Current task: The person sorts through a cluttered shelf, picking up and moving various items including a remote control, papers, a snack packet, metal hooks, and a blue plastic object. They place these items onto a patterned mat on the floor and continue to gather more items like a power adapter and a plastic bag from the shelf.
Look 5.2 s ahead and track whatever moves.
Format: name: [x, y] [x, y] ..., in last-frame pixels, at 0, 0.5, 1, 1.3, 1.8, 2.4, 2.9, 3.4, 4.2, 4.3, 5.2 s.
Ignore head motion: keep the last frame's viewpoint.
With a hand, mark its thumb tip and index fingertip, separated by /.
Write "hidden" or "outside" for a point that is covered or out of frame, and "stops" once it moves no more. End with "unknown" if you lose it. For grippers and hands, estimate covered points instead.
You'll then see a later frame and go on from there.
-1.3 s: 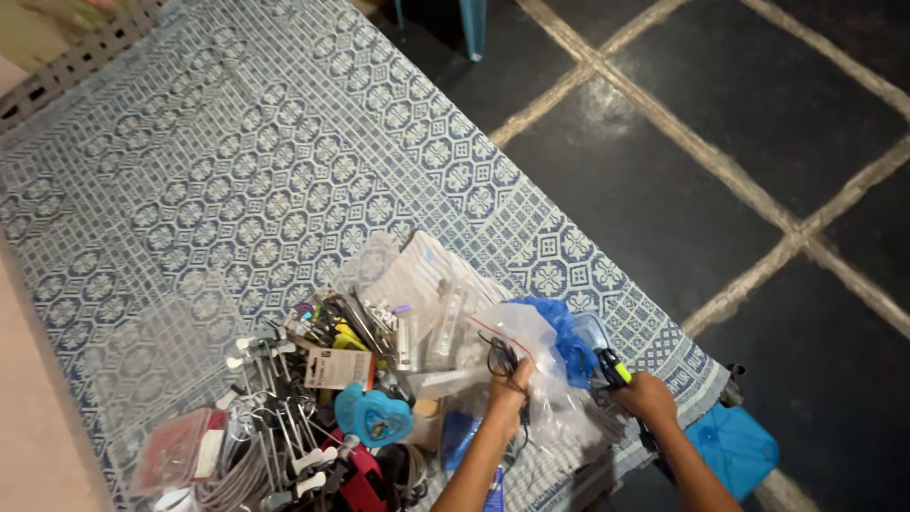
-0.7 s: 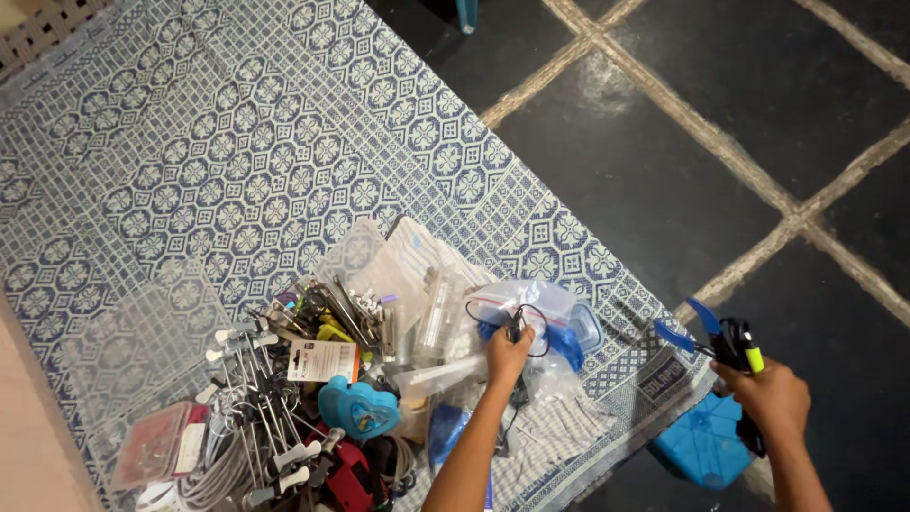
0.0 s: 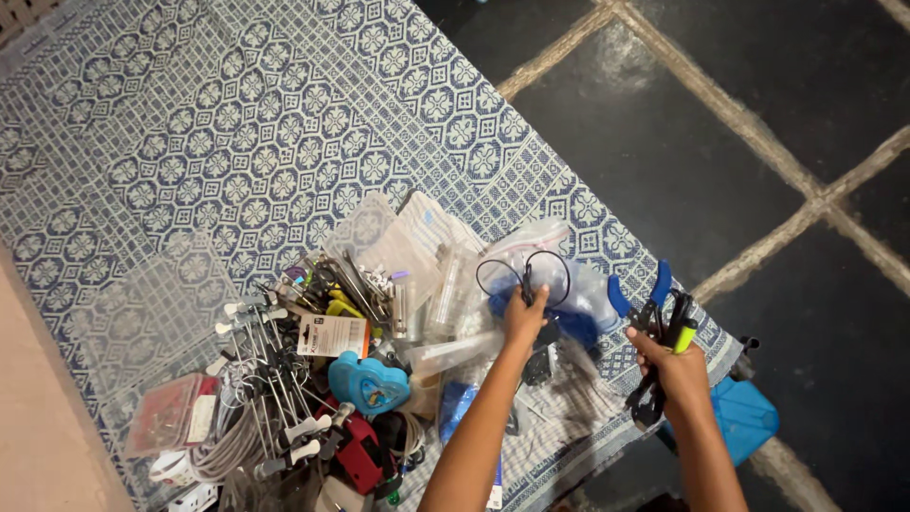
black power adapter with cord: [536, 363] [534, 358] [524, 345] stops
blue plastic bag: [562, 319] [558, 312] [524, 313] stops
blue-handled pliers: [643, 303] [639, 333] [604, 317] [584, 312] [456, 317] [372, 331] [353, 313] [357, 325] stops
green-handled tool with bundled black cord: [678, 338] [669, 369] [634, 351] [611, 350] [486, 346] [402, 350] [414, 316] [405, 307] [364, 303] stops
small orange-handled screwdriver: hidden [523, 275] [514, 293] [510, 307] [369, 350] [372, 326] hidden hidden hidden hidden hidden
left hand: [547, 287]/[538, 294] [556, 301]/[517, 267] [510, 308]/[509, 298] [502, 323]/[501, 313] [383, 366]/[379, 359] [369, 330]/[370, 325] [356, 319]/[350, 316] [413, 327]/[389, 314] [388, 325]/[387, 325] [394, 321]/[391, 319] [397, 317]/[385, 317]
right hand: [631, 335]/[640, 342] [627, 364]/[632, 371] [595, 351]/[603, 357] [575, 348]/[583, 353] [462, 354]/[476, 361] [388, 365]/[399, 366] [413, 294]/[402, 310] [423, 291]/[406, 297] [444, 267]/[409, 286] [450, 268]/[416, 284] [459, 265]/[417, 282]

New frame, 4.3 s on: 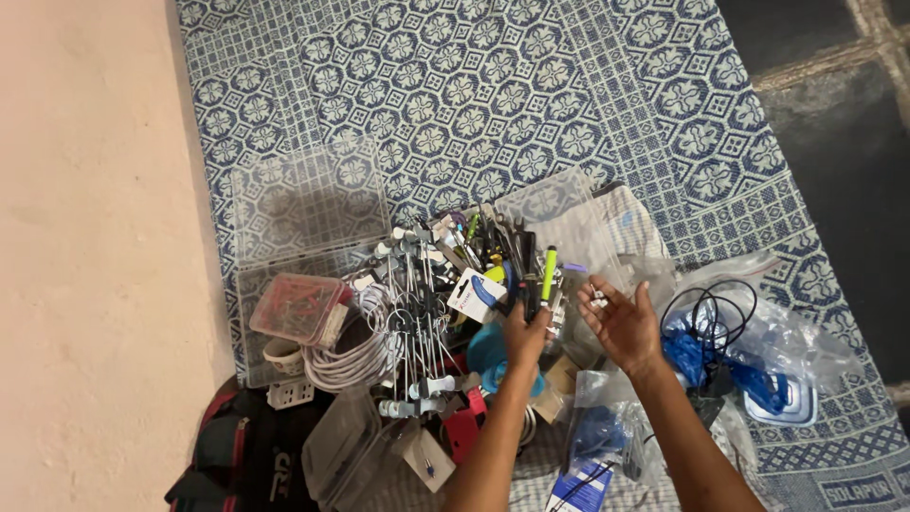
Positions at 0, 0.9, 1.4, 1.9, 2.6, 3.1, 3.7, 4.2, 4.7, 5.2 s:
left hand: [548, 308]/[544, 304] [550, 305]/[531, 297] [545, 324]/[527, 312] [543, 347]/[511, 306] outside outside unknown
right hand: [648, 281]/[591, 280] [662, 283]/[595, 280] [653, 280]/[597, 276] [573, 337]/[596, 286] [426, 487]/[416, 419] outside outside outside outside outside

